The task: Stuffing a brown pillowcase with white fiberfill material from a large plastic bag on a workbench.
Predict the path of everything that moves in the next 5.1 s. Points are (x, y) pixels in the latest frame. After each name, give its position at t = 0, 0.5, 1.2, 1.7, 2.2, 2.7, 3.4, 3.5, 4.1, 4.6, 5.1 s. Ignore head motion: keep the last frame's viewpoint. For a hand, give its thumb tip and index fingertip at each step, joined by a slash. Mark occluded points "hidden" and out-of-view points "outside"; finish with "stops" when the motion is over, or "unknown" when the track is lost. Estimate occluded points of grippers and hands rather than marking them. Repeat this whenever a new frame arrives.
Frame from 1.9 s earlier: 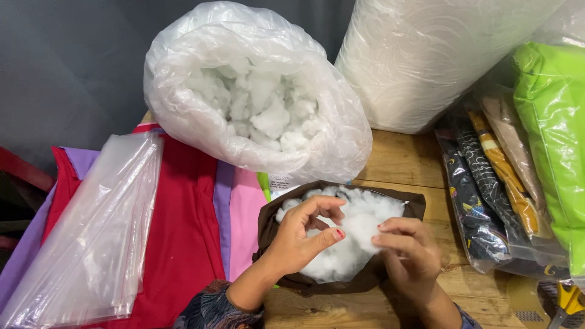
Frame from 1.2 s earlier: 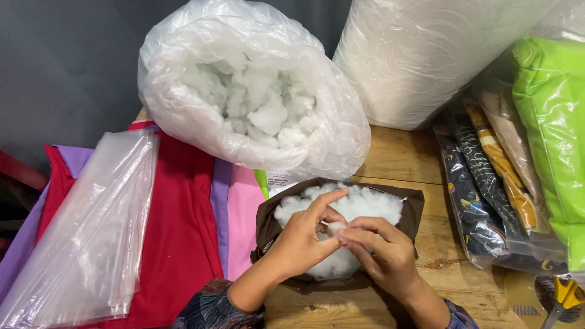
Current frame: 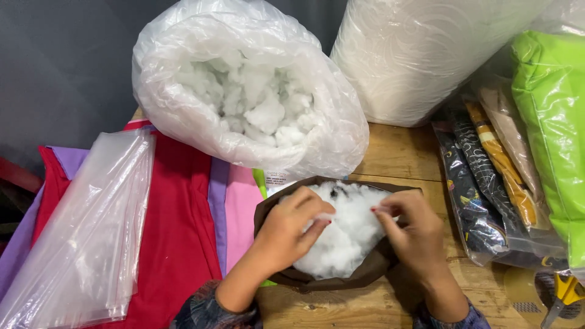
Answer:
white fiberfill clump: hidden hidden hidden hidden hidden hidden (278, 134) (275, 119) (276, 118) (302, 112) (325, 182)
left hand: (326, 219)/(332, 213) (325, 252)/(322, 222) (312, 250)/(307, 224) (305, 248)/(300, 240) (333, 248)/(323, 210) (294, 164)/(286, 134) (262, 135)/(265, 133) (263, 119)/(262, 114) (266, 116)/(269, 108) (285, 120)/(284, 117) (326, 188)/(329, 175)
right hand: (375, 212)/(383, 206) (338, 246)/(338, 208) (321, 249)/(310, 216) (337, 254)/(323, 224) (331, 247)/(326, 212) (302, 164)/(297, 133) (293, 131)/(288, 127) (287, 114)/(280, 103) (279, 117)/(279, 112) (319, 124)/(311, 115) (344, 216)/(329, 208)

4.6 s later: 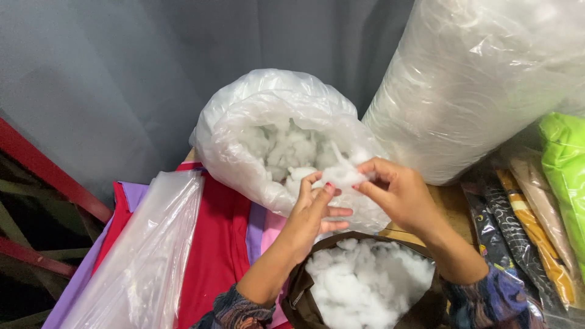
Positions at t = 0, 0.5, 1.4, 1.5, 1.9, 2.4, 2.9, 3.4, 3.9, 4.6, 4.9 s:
white fiberfill clump: (343, 175) (361, 240) (340, 237) (339, 236) (358, 253) (360, 263) (343, 258) (359, 273) (351, 263) (356, 275) (342, 256)
left hand: (329, 183)/(324, 175) (361, 245)/(363, 232) (339, 242)/(341, 214) (333, 242)/(337, 217) (353, 263)/(367, 238) (363, 276)/(370, 235) (346, 264)/(356, 242) (367, 282)/(375, 273) (360, 270)/(361, 263) (355, 292)/(362, 226) (353, 267)/(351, 218)
right hand: (358, 187)/(351, 178) (379, 278)/(366, 268) (417, 252)/(416, 249) (404, 255)/(401, 250) (391, 257)/(382, 250) (379, 273)/(377, 269) (359, 273)/(354, 270) (376, 287)/(370, 274) (395, 276)/(391, 256) (376, 286)/(373, 273) (398, 266)/(397, 260)

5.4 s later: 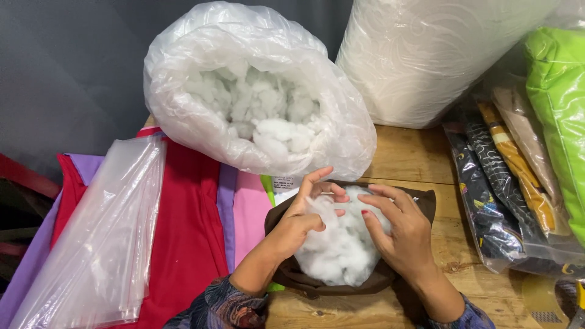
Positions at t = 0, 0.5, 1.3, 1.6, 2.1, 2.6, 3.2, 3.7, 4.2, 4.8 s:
white fiberfill clump: (322, 210) (342, 218) (347, 212) (342, 217) (344, 219) (362, 217) (352, 216) (354, 208) (338, 211) hidden
left hand: (318, 229)/(333, 171) (354, 242)/(348, 187) (347, 229)/(344, 188) (342, 221)/(348, 204) (345, 229)/(347, 205) (347, 231)/(341, 225) (325, 219)/(345, 191) (328, 209)/(331, 198) (307, 221)/(323, 219) (322, 254)/(310, 234)
right hand: (368, 210)/(362, 198) (356, 233)/(365, 210) (365, 224)/(376, 198) (362, 227)/(367, 206) (350, 236)/(353, 207) (391, 212)/(396, 203) (364, 232)/(366, 229) (378, 223)/(378, 220) (355, 226)/(347, 207) (342, 253)/(338, 217)

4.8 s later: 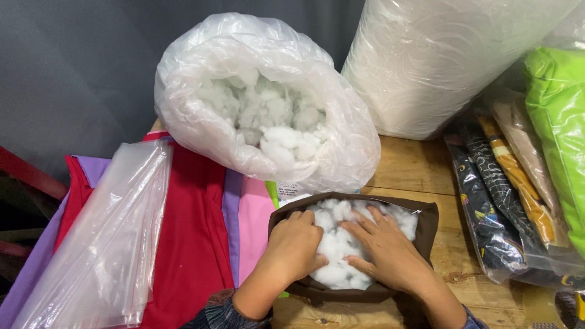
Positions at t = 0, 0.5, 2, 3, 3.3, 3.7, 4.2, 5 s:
white fiberfill clump: hidden hidden (339, 165) (320, 175) (317, 172) (351, 195) (353, 204) (319, 179)
left hand: (325, 261)/(313, 241) (350, 253)/(344, 233) (335, 153)/(333, 143) (319, 169)/(308, 169) (319, 176)/(306, 174) (343, 202)/(338, 195) (349, 218)/(361, 183) (315, 177)/(309, 173)
right hand: (344, 261)/(341, 225) (358, 240)/(350, 221) (360, 152)/(359, 133) (317, 230)/(336, 185) (395, 199)/(415, 165) (391, 200)/(381, 191) (380, 207)/(378, 207) (345, 247)/(337, 243)

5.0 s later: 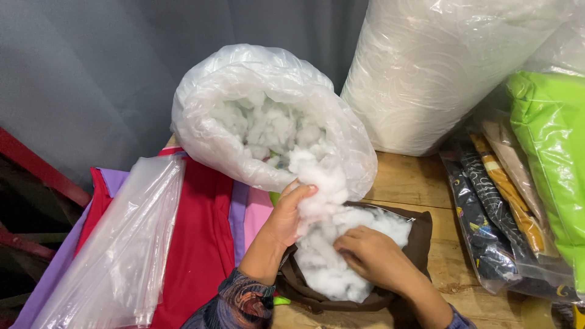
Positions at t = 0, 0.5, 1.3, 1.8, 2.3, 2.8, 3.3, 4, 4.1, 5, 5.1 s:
white fiberfill clump: (320, 190) (335, 202) (341, 206) (349, 214) (352, 215) (349, 211) (334, 217) (323, 234) (321, 236) (346, 225) (341, 218)
left hand: (316, 187)/(311, 184) (340, 201)/(327, 194) (348, 205)/(346, 199) (350, 206)/(345, 205) (327, 216)/(344, 212) (359, 224)/(348, 214) (319, 225)/(321, 214) (316, 249)/(325, 228) (322, 257)/(328, 229) (336, 233)/(345, 223) (334, 224)/(331, 220)
right hand: (345, 256)/(338, 251) (322, 257)/(326, 241) (376, 223)/(378, 220) (367, 226)/(366, 222) (375, 215)/(379, 212) (364, 221)/(364, 218) (393, 217)/(387, 205) (367, 248)/(358, 219) (361, 248)/(356, 215) (372, 239)/(375, 214) (371, 246)/(381, 214)

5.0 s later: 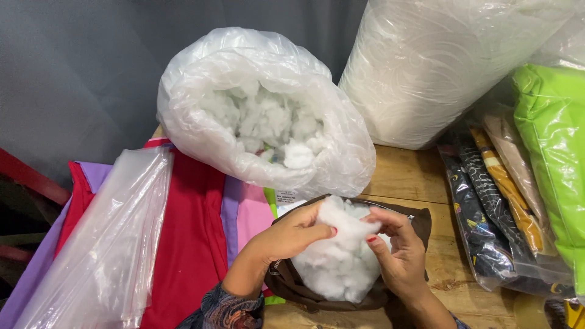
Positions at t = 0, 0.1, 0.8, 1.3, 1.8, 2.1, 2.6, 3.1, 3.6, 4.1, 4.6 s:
white fiberfill clump: (344, 222) (339, 214) (331, 210) (340, 218) (352, 226) (336, 214) (339, 239) (323, 226) (317, 209) (351, 222) (355, 216)
left hand: (334, 231)/(342, 221) (331, 221)/(328, 217) (327, 218)/(343, 212) (326, 221)/(321, 221) (365, 240)/(357, 224) (338, 218)/(329, 219) (334, 247)/(347, 232) (328, 236)/(330, 222) (321, 215)/(328, 194) (348, 233)/(346, 216) (334, 216)/(331, 209)
right hand: (371, 237)/(374, 211) (371, 245)/(381, 211) (388, 220)/(383, 221) (395, 215)/(397, 215) (376, 227)/(374, 229) (405, 213)/(403, 214) (351, 247)/(351, 236) (367, 226)/(371, 218) (322, 262)/(323, 237) (356, 234)/(360, 225) (381, 219)/(378, 214)

